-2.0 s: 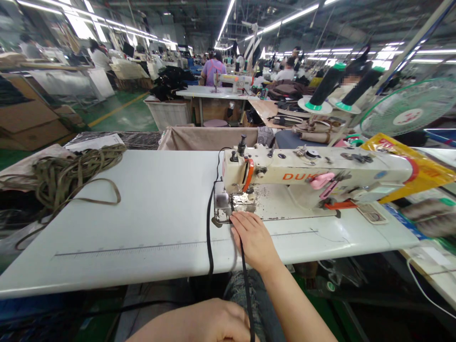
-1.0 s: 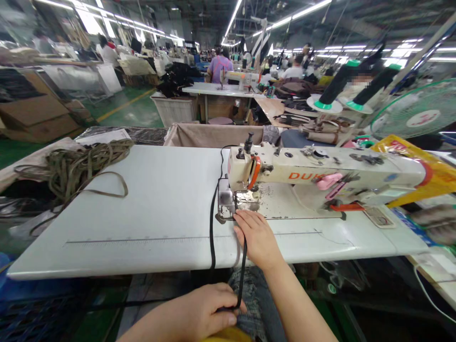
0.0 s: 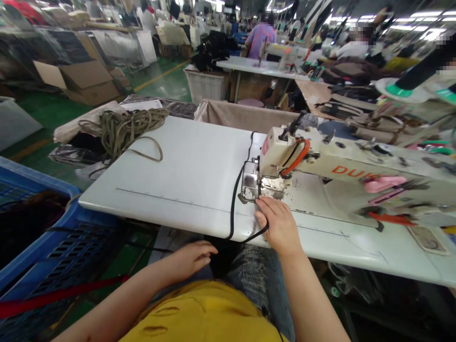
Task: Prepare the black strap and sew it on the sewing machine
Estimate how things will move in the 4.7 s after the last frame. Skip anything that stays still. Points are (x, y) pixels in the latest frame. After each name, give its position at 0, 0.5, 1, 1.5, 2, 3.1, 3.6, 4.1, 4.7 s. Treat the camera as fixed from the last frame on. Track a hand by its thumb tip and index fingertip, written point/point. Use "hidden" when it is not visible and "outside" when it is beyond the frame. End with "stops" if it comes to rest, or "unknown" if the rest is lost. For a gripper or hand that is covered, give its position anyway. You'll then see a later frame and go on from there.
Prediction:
long black strap: (256, 235) (254, 237) (248, 235) (256, 238) (255, 239) (225, 208) (220, 162) (195, 215) (203, 218)
left hand: (208, 259)/(216, 254) (200, 255)/(198, 261) (185, 262)/(182, 268) (208, 254)/(223, 238) unknown
right hand: (256, 212)/(255, 202) (256, 212)/(255, 202) (258, 211)/(255, 202) (257, 212)/(255, 202) (257, 212)/(256, 203) (212, 288)/(209, 244) (287, 246)/(275, 238) (275, 265)/(262, 249) (232, 254)/(230, 246)

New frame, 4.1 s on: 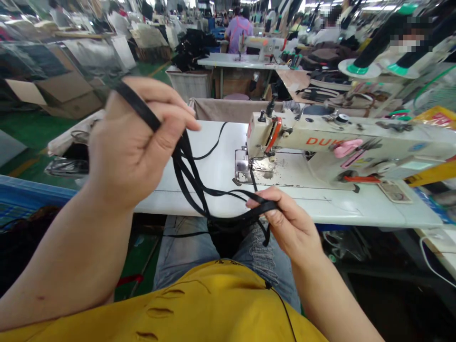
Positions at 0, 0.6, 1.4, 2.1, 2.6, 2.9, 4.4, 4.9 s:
long black strap: (196, 185) (204, 200) (198, 168) (270, 218) (263, 216) (265, 211) (253, 216) (253, 215)
right hand: (261, 211)/(251, 203) (234, 231)/(232, 225) (255, 234)/(249, 222) (266, 274)/(260, 278) (267, 278)/(256, 270) (284, 207)/(275, 197) (254, 189)/(249, 183) (254, 189)/(249, 182)

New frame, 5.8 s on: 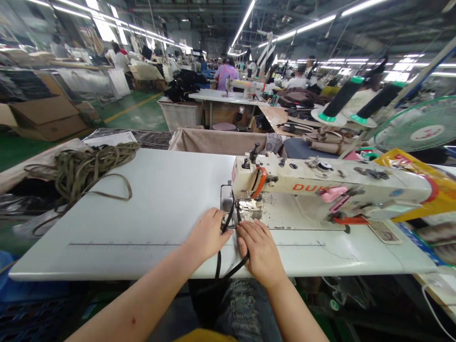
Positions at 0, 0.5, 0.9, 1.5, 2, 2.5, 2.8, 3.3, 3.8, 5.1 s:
long black strap: (237, 267) (220, 270) (220, 272) (224, 268) (225, 268) (226, 268) (224, 267) (217, 269) (223, 266) (226, 269)
left hand: (229, 228)/(227, 218) (172, 224)/(172, 227) (185, 264)/(180, 271) (195, 227)/(201, 222) (214, 220)/(212, 218) (212, 217)/(217, 211) (217, 225)/(217, 228) (217, 241)/(217, 231) (215, 237)/(218, 229) (207, 267)/(215, 263)

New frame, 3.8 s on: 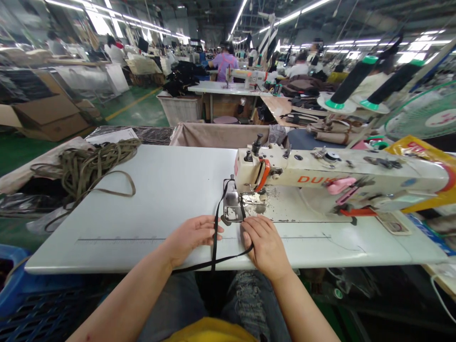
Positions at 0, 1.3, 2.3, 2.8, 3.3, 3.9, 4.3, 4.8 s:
long black strap: (228, 258) (231, 262) (253, 270) (253, 275) (225, 260) (224, 259) (226, 256) (226, 256)
left hand: (219, 231)/(222, 223) (212, 260)/(220, 256) unknown

